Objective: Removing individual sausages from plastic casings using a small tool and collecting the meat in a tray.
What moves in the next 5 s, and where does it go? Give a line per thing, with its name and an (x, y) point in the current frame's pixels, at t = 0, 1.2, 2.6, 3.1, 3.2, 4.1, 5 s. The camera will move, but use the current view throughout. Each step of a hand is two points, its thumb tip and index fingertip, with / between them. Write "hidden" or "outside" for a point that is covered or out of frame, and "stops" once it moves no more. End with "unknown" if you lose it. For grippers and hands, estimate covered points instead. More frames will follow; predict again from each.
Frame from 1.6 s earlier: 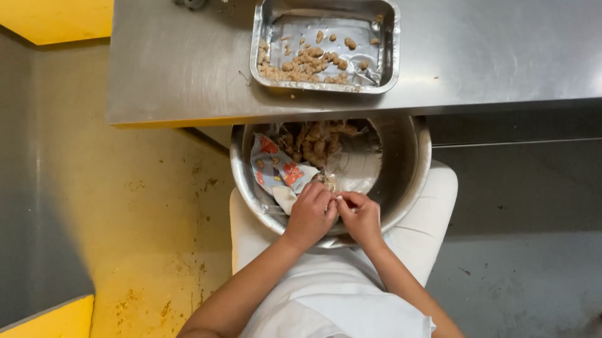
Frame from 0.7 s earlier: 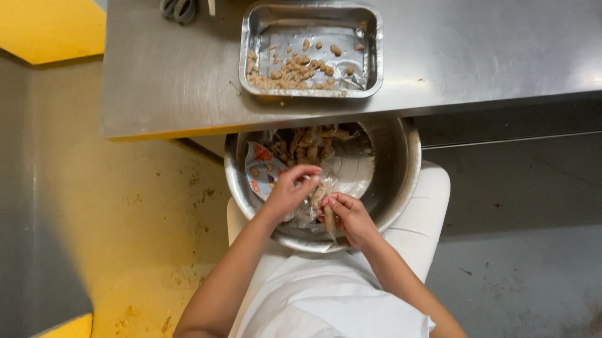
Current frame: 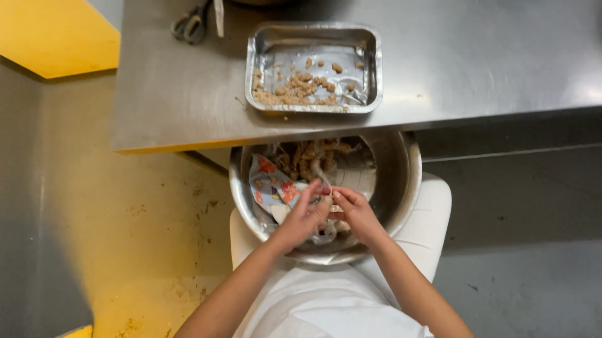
sausage in plastic casing: hidden (319, 191) (344, 202) (344, 196) (343, 199) (329, 207) (334, 209)
left hand: (330, 201)/(320, 179) (313, 161)/(318, 177) (345, 204)/(343, 203) (238, 112)/(242, 111) (234, 106)/(232, 101) (327, 188)/(328, 203) (334, 211)/(333, 212)
right hand: (333, 192)/(324, 187) (327, 196)/(319, 207) (353, 183)/(348, 184) (344, 192)/(340, 192) (345, 193)/(338, 201) (341, 196)/(333, 198) (342, 209)/(340, 203)

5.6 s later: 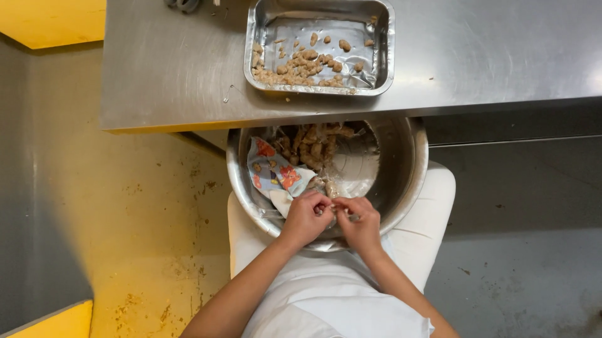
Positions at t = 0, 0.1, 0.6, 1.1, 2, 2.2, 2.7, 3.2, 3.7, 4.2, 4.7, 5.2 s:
floral patterned cloth: (276, 175) (276, 175) (287, 182) (290, 177) (274, 180) stops
small thin wire tool: (228, 94) (228, 94) (228, 94) (228, 94) (228, 94) (228, 94) (228, 94) (228, 94) (228, 94) (236, 116) (282, 139) (346, 172)
sausage in plastic casing: (334, 210) (336, 209) (330, 214) (318, 197) hidden hidden hidden hidden hidden hidden hidden hidden
sausage in plastic casing: hidden hidden hidden hidden (351, 193) (349, 216) (340, 190) (335, 202) (330, 187) (339, 193) (346, 190) (350, 183)
left hand: (330, 208)/(330, 206) (334, 205)/(334, 202) (326, 193)/(328, 191) (296, 186)/(284, 156) (355, 168)/(351, 176) (352, 158)/(360, 165) (338, 195)/(340, 171) (339, 157)/(352, 159) (322, 153)/(331, 174) (241, 126)/(238, 103) (348, 184)/(353, 182) (347, 187)/(353, 187)
right hand: (338, 209)/(333, 203) (340, 208)/(335, 206) (326, 200)/(321, 206) (323, 182)/(315, 181) (368, 165)/(357, 159) (346, 179)/(338, 180) (349, 187)/(342, 188) (342, 186)/(330, 180) (339, 188)/(329, 198) (338, 193)/(334, 195) (355, 169)/(350, 168) (356, 167)/(349, 166)

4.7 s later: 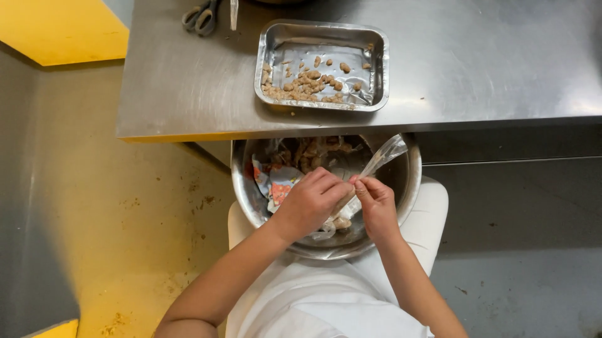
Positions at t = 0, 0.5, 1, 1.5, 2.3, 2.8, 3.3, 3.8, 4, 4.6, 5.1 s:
floral patterned cloth: (276, 185) (276, 185) (276, 185) (276, 185) (276, 185) (276, 185) (276, 185) (276, 185) (276, 185) (315, 184) (276, 172)
small thin wire tool: (288, 149) (348, 177) (280, 137) (231, 108) stops
sausage in plastic casing: (346, 197) (349, 189) (344, 194) (343, 207) (352, 198) (344, 203) (339, 214) (336, 219) (332, 225) (332, 200) (325, 188)
left hand: (348, 189)/(353, 188) (348, 191)/(353, 191) (244, 101)/(246, 100) (342, 205)/(336, 201) (357, 190)/(363, 198) (345, 190)/(349, 190) (335, 212)/(335, 210) (333, 217)/(333, 216) (322, 198)/(325, 196) (313, 175)/(317, 178) (330, 207)/(323, 170)
right hand: (353, 179)/(349, 178) (354, 176)/(348, 176) (354, 184)/(347, 190) (341, 209)/(340, 212) (357, 200)/(358, 207) (342, 203)/(342, 197) (344, 212)/(345, 204) (338, 217)/(334, 214) (330, 212)/(323, 210) (323, 193)/(320, 190) (326, 180)/(322, 175)

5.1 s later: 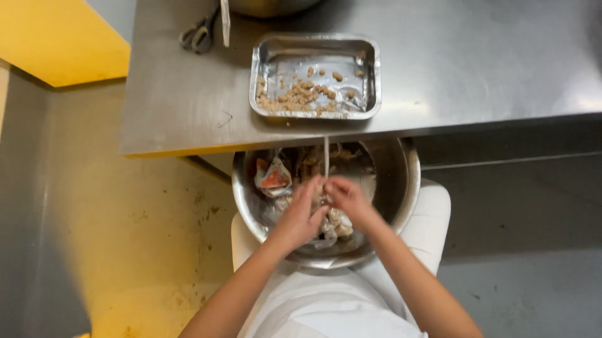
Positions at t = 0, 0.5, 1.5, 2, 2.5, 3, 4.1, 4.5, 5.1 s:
sausage in plastic casing: hidden hidden (328, 218) (334, 200) (345, 201) (344, 203) (339, 209) (332, 224) (329, 227)
left hand: (329, 212)/(321, 176) (315, 124)/(316, 93) (303, 156)/(301, 159) (267, 146)/(266, 147) (343, 200)/(348, 201) (310, 169)/(304, 147) (334, 209)/(335, 208) (330, 222)/(332, 214) (323, 198)/(321, 186)
right hand: (325, 186)/(322, 181) (338, 229)/(340, 228) (333, 211)/(327, 226) (349, 192)/(344, 192) (352, 187)/(349, 186) (345, 198)/(345, 209) (341, 209)/(340, 203) (332, 224)/(332, 219) (324, 207)/(318, 210)

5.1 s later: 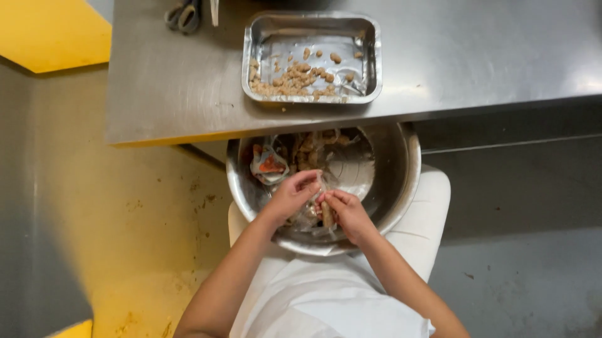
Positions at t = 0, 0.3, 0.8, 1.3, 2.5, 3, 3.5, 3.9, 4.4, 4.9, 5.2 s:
sausage in plastic casing: (327, 214) (313, 210) hidden hidden hidden hidden hidden hidden hidden hidden hidden
sausage in plastic casing: hidden hidden hidden (336, 207) (334, 203) (340, 192) (342, 191) (341, 189) (335, 176) (340, 193) (336, 200)
left hand: (321, 184)/(319, 172) (304, 181)/(311, 183) (318, 163)/(325, 152) (330, 207)/(333, 197) (295, 147)/(299, 156) (257, 128)/(255, 121) (349, 180)/(351, 177) (244, 100)/(246, 97) (351, 192)/(353, 203) (340, 197)/(339, 188) (335, 203)/(335, 200)
right hand: (322, 193)/(316, 196) (310, 215)/(307, 222) (344, 210)/(347, 202) (340, 213)/(340, 209) (338, 201)/(333, 209) (352, 187)/(346, 187) (349, 173)/(346, 171) (340, 187)/(337, 188) (339, 180)/(350, 170) (343, 191)/(342, 188) (340, 199)/(338, 195)

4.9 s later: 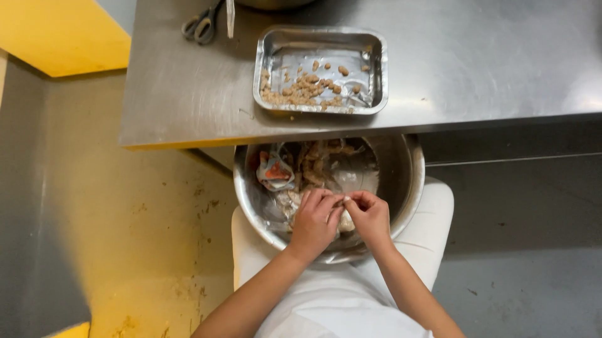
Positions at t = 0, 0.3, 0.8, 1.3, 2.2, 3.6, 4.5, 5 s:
small thin wire tool: (245, 113) (245, 113) (245, 113) (245, 113) (245, 113) (245, 113) (245, 113) (239, 125)
sausage in plastic casing: (342, 203) (338, 209) (334, 225) (332, 217) (320, 208) hidden hidden hidden
left hand: (342, 206)/(341, 197) (337, 212)/(337, 209) (330, 221)/(334, 217) (329, 212)/(333, 208) (319, 194)/(324, 201) (339, 154)/(344, 168) (236, 143)/(236, 127) (235, 145)/(241, 121)
right hand: (345, 200)/(344, 198) (342, 209)/(340, 204) (337, 220)/(337, 211) (336, 212)/(331, 206) (321, 211)/(317, 214) (334, 185)/(326, 189) (341, 199)/(334, 199) (348, 195)/(341, 197)

